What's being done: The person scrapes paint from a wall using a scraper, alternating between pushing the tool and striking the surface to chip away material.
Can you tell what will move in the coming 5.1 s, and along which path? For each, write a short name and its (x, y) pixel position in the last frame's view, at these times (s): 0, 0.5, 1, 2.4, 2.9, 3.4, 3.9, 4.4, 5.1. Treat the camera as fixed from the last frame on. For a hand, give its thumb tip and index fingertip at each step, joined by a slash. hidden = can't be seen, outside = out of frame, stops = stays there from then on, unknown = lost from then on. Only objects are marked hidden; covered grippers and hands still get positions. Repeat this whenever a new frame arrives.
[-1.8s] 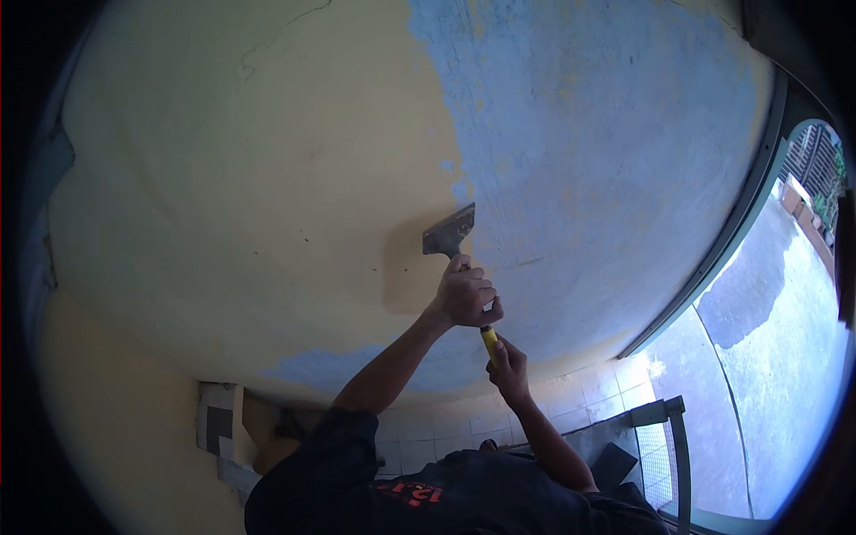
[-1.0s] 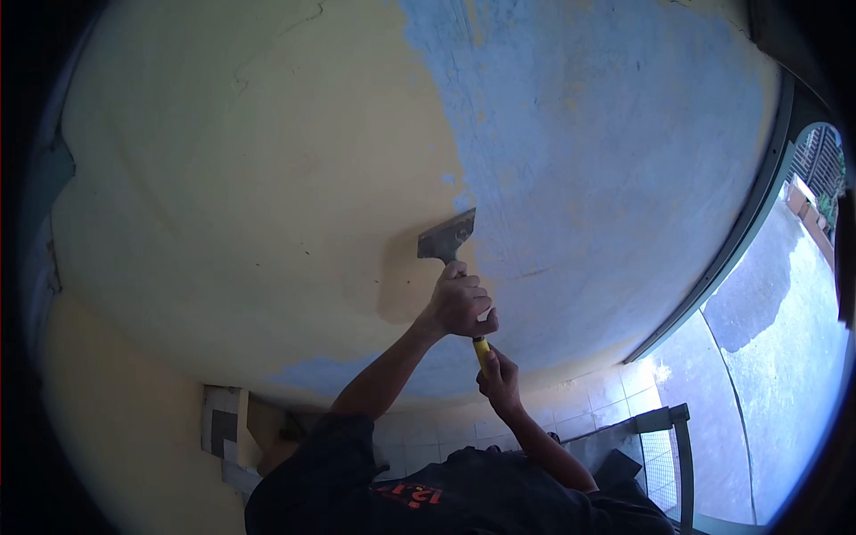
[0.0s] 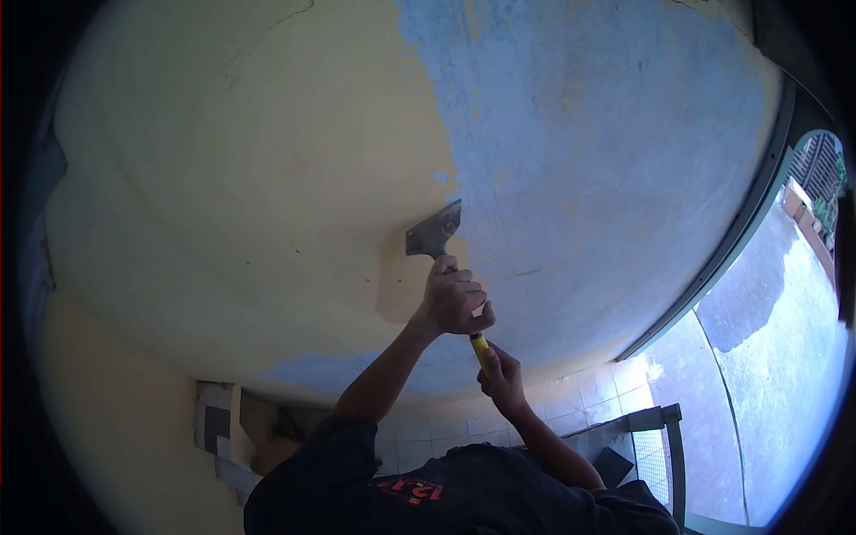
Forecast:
paint scraper with yellow and black handle: (461, 298) (461, 297) (460, 291) (454, 274) (456, 256) stops
left hand: (486, 303)/(471, 308) (486, 302)/(471, 306) (487, 295)/(470, 300) (482, 272)/(463, 279) (486, 264)/(466, 268) (482, 260)/(461, 266) (480, 255)/(459, 261) (473, 255)/(452, 261) (479, 259)/(458, 265)
right hand: (490, 346)/(476, 340) (489, 349)/(474, 342) (490, 345)/(476, 338) (488, 329)/(470, 325) (490, 322)/(472, 317) (487, 320)/(470, 316) (489, 320)/(466, 321) (480, 319)/(456, 323) (486, 317)/(466, 324)

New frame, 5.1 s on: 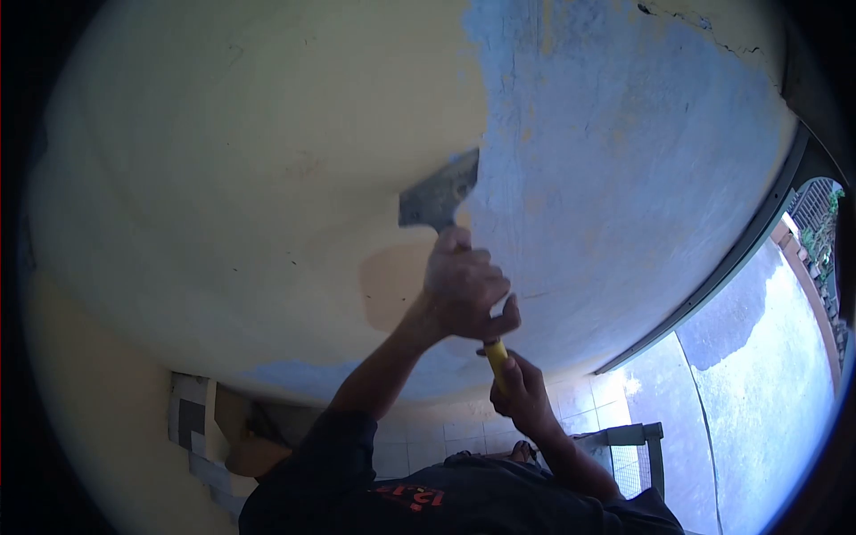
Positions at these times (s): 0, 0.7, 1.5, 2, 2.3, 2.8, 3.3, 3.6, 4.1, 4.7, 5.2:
paint scraper with yellow and black handle: (475, 290) (470, 287) (486, 359) (539, 381) (550, 379) (532, 383) (535, 341) (514, 330) (468, 296) (456, 286) (451, 288)
left hand: (510, 299)/(485, 303) (502, 287)/(480, 295) (493, 393)/(484, 384) (387, 507)/(393, 510) (421, 463)/(418, 450) (458, 382)/(476, 378) (514, 344)/(513, 323) (549, 346)/(533, 304) (492, 323)/(466, 292) (475, 320)/(451, 291) (467, 319)/(442, 292)
right hand: (510, 358)/(482, 358) (507, 351)/(476, 352) (507, 410)/(508, 393) (550, 430)/(543, 425) (574, 418)/(573, 410) (554, 445)/(545, 432) (580, 402)/(556, 380) (558, 381)/(530, 361) (504, 362)/(482, 339) (486, 363)/(465, 345) (477, 368)/(453, 350)

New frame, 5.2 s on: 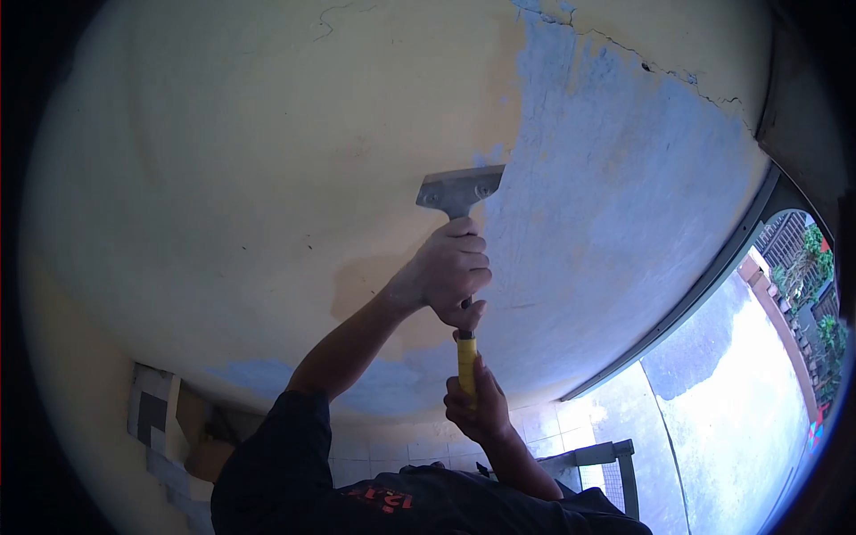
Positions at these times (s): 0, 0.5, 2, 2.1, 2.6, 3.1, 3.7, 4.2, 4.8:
paint scraper with yellow and black handle: (464, 284) (467, 274) (487, 270) (490, 258) (492, 251) (501, 238) (507, 208) (512, 178) (501, 286)
left hand: (483, 308)/(461, 284) (480, 295)/(461, 274) (502, 279)/(484, 263) (507, 273)/(489, 255) (509, 264)/(492, 245) (520, 248)/(501, 232) (531, 226)/(503, 207) (535, 180)/(510, 173) (524, 296)/(504, 284)
right hand: (481, 360)/(456, 346) (482, 352)/(457, 335) (511, 338)/(482, 328) (514, 332)/(486, 325) (518, 322)/(486, 311) (533, 311)/(499, 301) (544, 292)/(509, 282) (551, 259)/(510, 249) (535, 352)/(504, 341)

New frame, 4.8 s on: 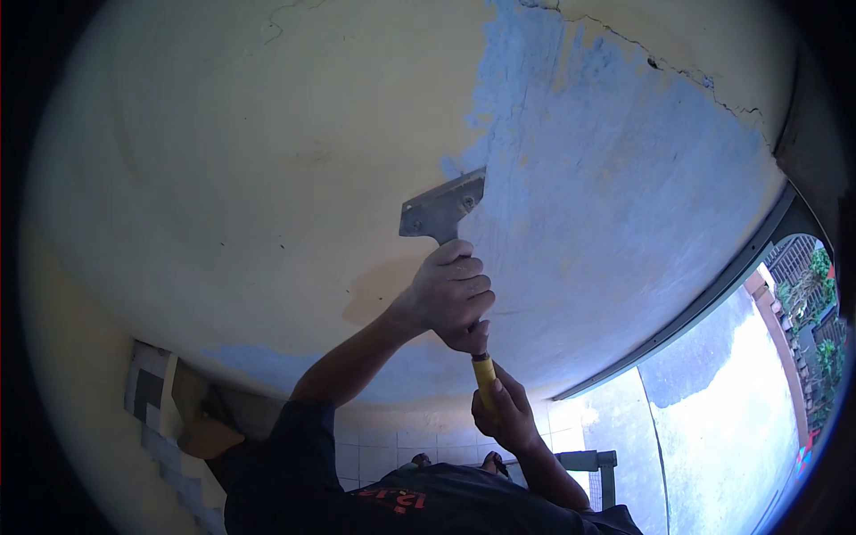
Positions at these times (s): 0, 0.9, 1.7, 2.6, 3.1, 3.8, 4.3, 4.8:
paint scraper with yellow and black handle: (467, 305) (468, 281) (477, 277) (475, 179) (462, 394) (536, 361) (532, 352) (533, 349)
left hand: (487, 320)/(467, 305) (485, 290)/(465, 278) (494, 283)/(471, 272) (491, 177)/(473, 174) (481, 401)/(463, 401) (542, 344)/(530, 358) (537, 344)/(527, 351) (540, 343)/(526, 347)
right hand: (497, 378)/(470, 359) (492, 356)/(484, 328) (500, 351)/(487, 324) (512, 282)/(492, 248) (483, 444)/(482, 431) (595, 403)/(587, 383) (582, 388)/(577, 370) (584, 384)/(579, 369)

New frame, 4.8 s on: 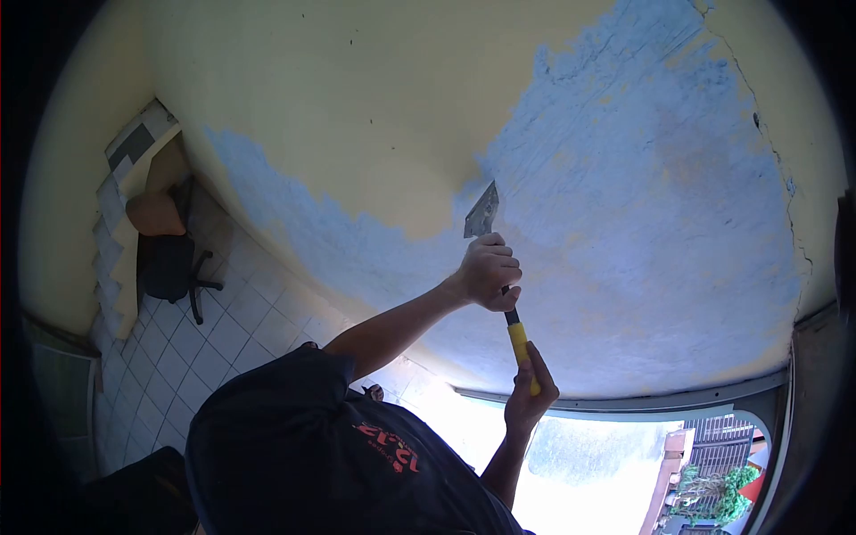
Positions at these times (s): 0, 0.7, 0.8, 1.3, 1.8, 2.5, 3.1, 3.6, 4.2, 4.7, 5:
paint scraper with yellow and black handle: (504, 290) (568, 265) (625, 227) (655, 205) (625, 187) (622, 194) (610, 191) (591, 182) (573, 190) (563, 204) (574, 231)
left hand: (515, 290)/(500, 283) (590, 267)/(560, 255) (651, 248)/(621, 226) (653, 228)/(630, 182) (636, 219)/(598, 164) (631, 233)/(595, 177) (626, 221)/(589, 170) (601, 220)/(571, 171) (588, 214)/(555, 175) (580, 221)/(547, 191) (589, 242)/(550, 211)
right hand: (525, 361)/(529, 345) (619, 393)/(598, 385) (674, 399)/(644, 402) (724, 343)/(691, 362) (707, 341)/(668, 358) (694, 355)/(658, 369) (692, 347)/(657, 361) (676, 340)/(638, 358) (663, 333)/(625, 355) (649, 341)/(612, 357) (644, 355)/(609, 367)

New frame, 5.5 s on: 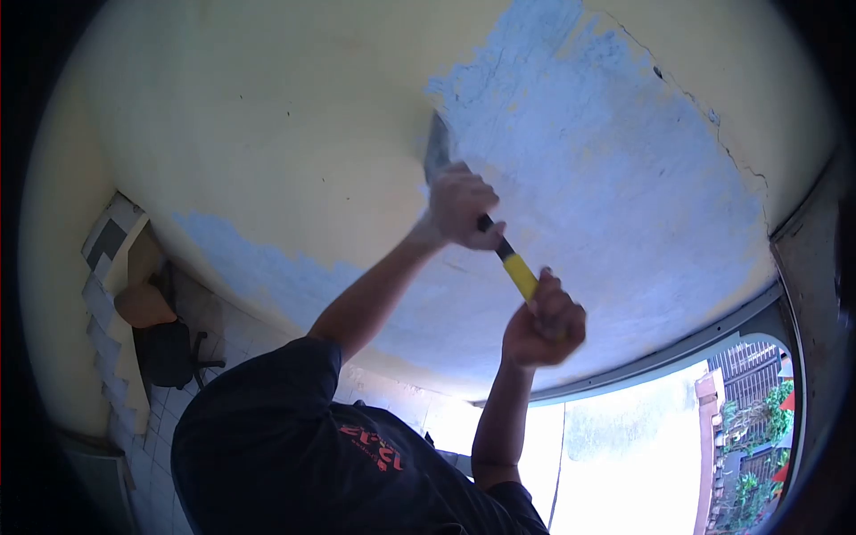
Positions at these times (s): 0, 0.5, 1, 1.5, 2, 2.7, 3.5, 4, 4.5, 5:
paint scraper with yellow and black handle: (488, 226) (481, 266) (478, 269) (495, 220) (505, 200) (508, 197) (506, 252) (421, 336) (491, 279) (493, 232)
left hand: (505, 224)/(470, 212) (497, 275)/(467, 260) (504, 258)/(471, 262) (513, 198)/(476, 200) (514, 179)/(486, 187) (511, 172)/(485, 183) (506, 244)/(474, 241) (413, 338)/(409, 331) (489, 282)/(480, 268) (499, 213)/(473, 221)
right hand: (585, 313)/(558, 335) (584, 348)/(559, 366) (544, 362)/(535, 359) (605, 322)/(576, 344) (625, 299)/(597, 326) (636, 287)/(606, 316) (616, 346)/(592, 356) (456, 379)/(458, 367) (521, 338)/(530, 316) (539, 284)/(548, 267)

